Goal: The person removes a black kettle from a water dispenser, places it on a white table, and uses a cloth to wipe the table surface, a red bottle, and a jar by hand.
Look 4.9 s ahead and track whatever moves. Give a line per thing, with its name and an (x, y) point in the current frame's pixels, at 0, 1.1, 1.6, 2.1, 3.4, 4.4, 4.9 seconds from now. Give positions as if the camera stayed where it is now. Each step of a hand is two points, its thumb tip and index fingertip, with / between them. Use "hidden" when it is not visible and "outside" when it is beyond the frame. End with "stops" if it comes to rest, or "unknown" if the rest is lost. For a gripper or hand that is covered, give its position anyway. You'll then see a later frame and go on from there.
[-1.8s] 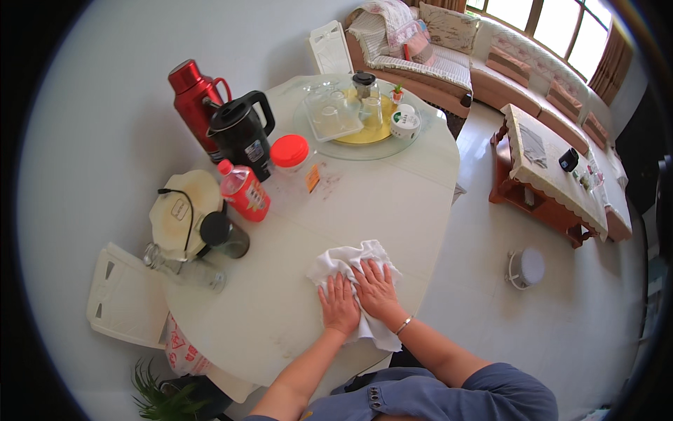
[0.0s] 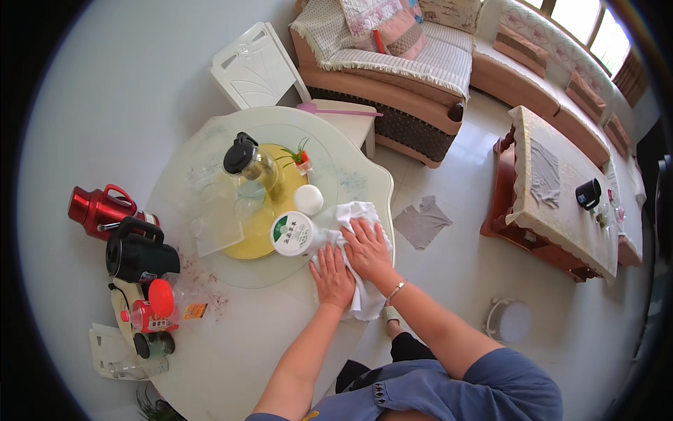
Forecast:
white cloth: (355, 253) (361, 194) (343, 169) (335, 148) (281, 129) (341, 292) (310, 315)
left hand: (345, 268)/(336, 248) (369, 213)/(352, 198) (354, 179)/(337, 173) (349, 152)/(330, 149) (299, 125)/(281, 130) (353, 296)/(337, 307) unknown
right hand: (349, 245)/(346, 229) (362, 191)/(354, 178) (344, 165)/(332, 157) (335, 142)/(323, 138) (280, 125)/(266, 128) (344, 287)/(321, 294) (308, 311)/(287, 313)

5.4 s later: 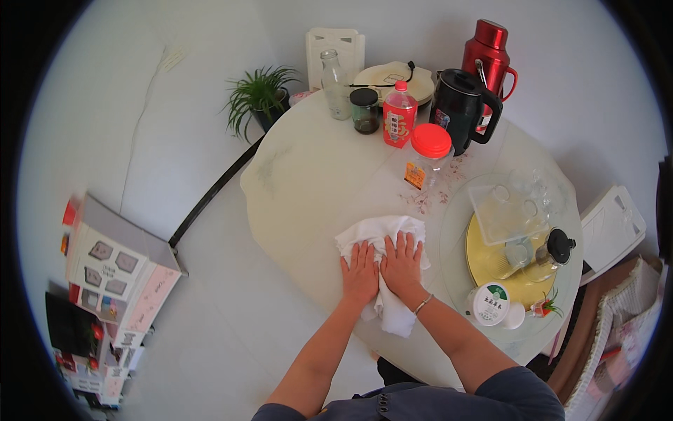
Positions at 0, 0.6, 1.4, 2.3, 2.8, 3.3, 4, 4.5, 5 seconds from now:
white cloth: (384, 258) (320, 251) (303, 187) (304, 156) (326, 214) (347, 245) (309, 171) (228, 251) (149, 339)
red-labelled plastic drink bottle: (399, 116) (399, 116) (399, 116) (399, 116) (399, 116) (407, 128) (315, 165) (238, 227) (173, 304)
left hand: (375, 265)/(369, 247) (312, 263)/(309, 245) (296, 192)/(297, 177) (298, 156)/(304, 145) (354, 158)/(364, 136) (405, 129)/(409, 103) (300, 187)/(331, 162) (225, 222)/(263, 218) (165, 320)/(180, 352)
right hand: (384, 258)/(389, 237) (319, 258)/(323, 238) (304, 186)/(312, 172) (301, 153)/(311, 144) (345, 227)/(342, 229) (363, 265)/(355, 262) (274, 193)/(293, 178) (214, 249)/(238, 262) (147, 335)/(153, 350)

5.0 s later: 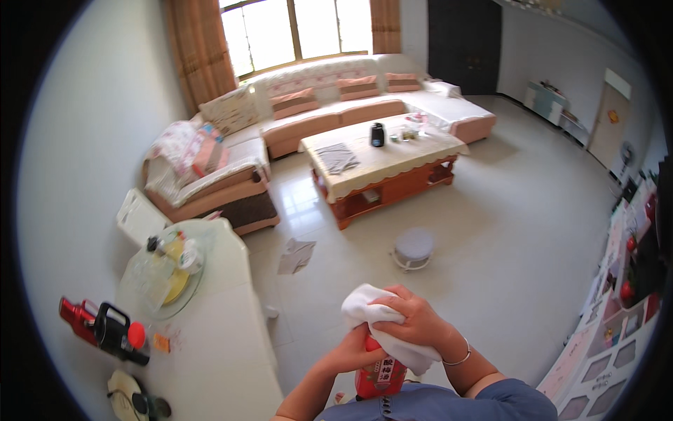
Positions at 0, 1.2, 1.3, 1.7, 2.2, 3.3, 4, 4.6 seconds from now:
white cloth: (381, 316) (528, 203) (535, 200) (562, 206) (577, 197) (595, 169) (594, 162) (601, 165)
red-labelled plastic drink bottle: (380, 370) (513, 228) (514, 228) (542, 226) (566, 200) (592, 164) (595, 158) (601, 159)
left hand: (389, 350)/(379, 314) (515, 216)/(516, 214) (519, 212)/(520, 216) (542, 212)/(544, 221) (567, 195)/(565, 195) (592, 167)/(590, 159) (591, 157)/(594, 154) (600, 160)/(598, 153)
right hand: (379, 320)/(376, 303) (539, 203)/(527, 208) (537, 201)/(532, 204) (569, 202)/(560, 207) (583, 189)/(580, 193) (594, 163)/(593, 164) (592, 158)/(591, 159) (605, 163)/(603, 165)

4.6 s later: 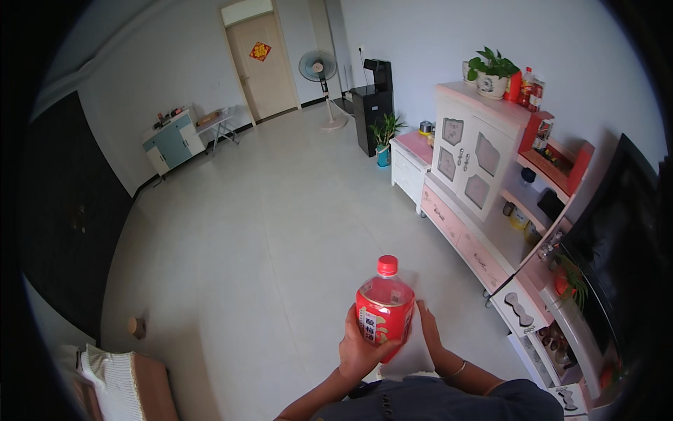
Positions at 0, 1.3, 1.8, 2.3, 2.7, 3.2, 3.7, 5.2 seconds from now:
white cloth: (413, 342) (346, 150) (349, 145) (364, 158) (387, 174) (399, 181) (388, 185) (376, 189)
red-labelled plastic drink bottle: (384, 310) (331, 154) (340, 137) (354, 136) (364, 144) (368, 153) (370, 154) (371, 158)
left hand: (396, 342)/(352, 308) (330, 155)/(327, 152) (329, 132)/(338, 134) (349, 132)/(354, 138) (359, 139)/(362, 146) (363, 147)/(366, 154) (364, 148)/(368, 156) (365, 152)/(370, 159)
right hand: (414, 303)/(403, 304) (348, 142)/(350, 143) (350, 136)/(351, 138) (370, 148)/(369, 156) (397, 166)/(400, 173) (415, 177)/(413, 180) (403, 184)/(399, 185) (383, 184)/(385, 189)

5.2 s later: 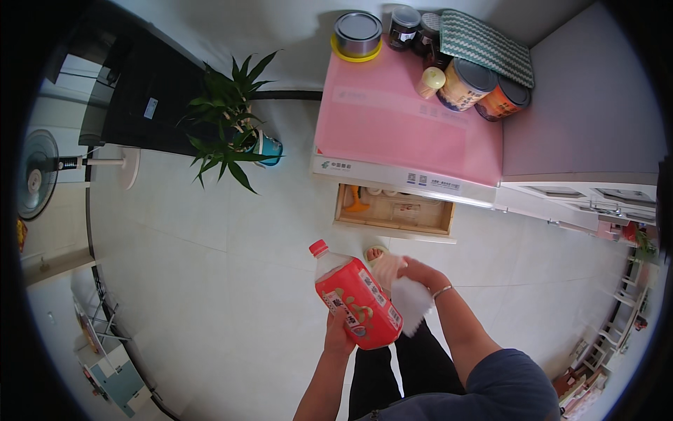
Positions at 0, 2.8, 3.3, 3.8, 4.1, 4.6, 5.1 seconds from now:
white cloth: (411, 302) (576, 412) (594, 392) (602, 379) (616, 370) (621, 361) (618, 360)
red-labelled plastic drink bottle: (356, 298) (587, 392) (610, 372) (614, 370) (620, 357) (627, 353) (625, 353)
pink striped cloth: (387, 269) (584, 414) (604, 384) (605, 382) (616, 376) (623, 361) (621, 360)
left hand: (334, 308)/(347, 292) (575, 404)/(597, 379) (607, 376)/(613, 364) (613, 372)/(618, 363) (616, 361)/(624, 350) (627, 354)/(630, 347) (625, 354)/(628, 348)
right hand: (399, 273)/(397, 261) (584, 411)/(586, 408) (604, 384)/(605, 381) (605, 380)/(606, 379) (617, 374)/(617, 372) (623, 361)/(623, 360) (621, 358)/(621, 357)

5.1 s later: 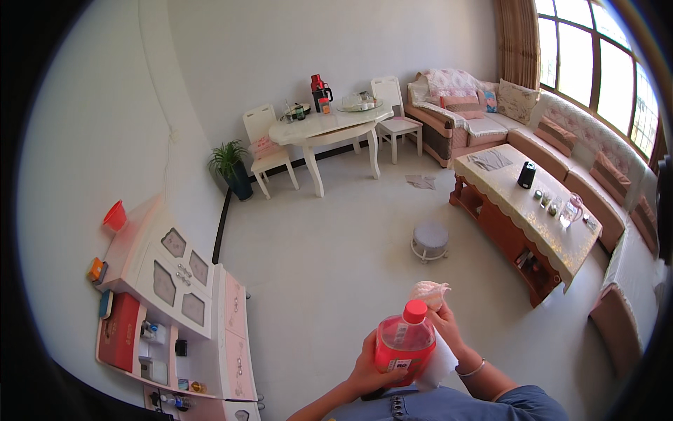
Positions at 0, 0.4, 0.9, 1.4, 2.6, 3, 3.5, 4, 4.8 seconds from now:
white cloth: (440, 360) (412, 275) (399, 210) (384, 156) (359, 120) (354, 108) (349, 104) (353, 100) (362, 93)
red-labelled plastic drink bottle: (405, 344) (379, 249) (371, 176) hidden (346, 106) (327, 108) (320, 116) stops
pink striped cloth: (429, 294) (402, 231) (388, 182) (372, 142) (356, 112) (350, 105) (342, 104) (345, 102) (349, 96)
left hand: (407, 370)/(381, 328) (383, 273)/(365, 251) (371, 193)/(364, 182) unknown
right hand: (424, 308)/(422, 297) (394, 237)/(394, 230) (389, 184)/(389, 180) (373, 142)/(373, 141) (356, 111)/(356, 111) (350, 102)/(350, 103) (345, 99)/(344, 101) (347, 97)/(346, 99) (355, 87)/(358, 86)

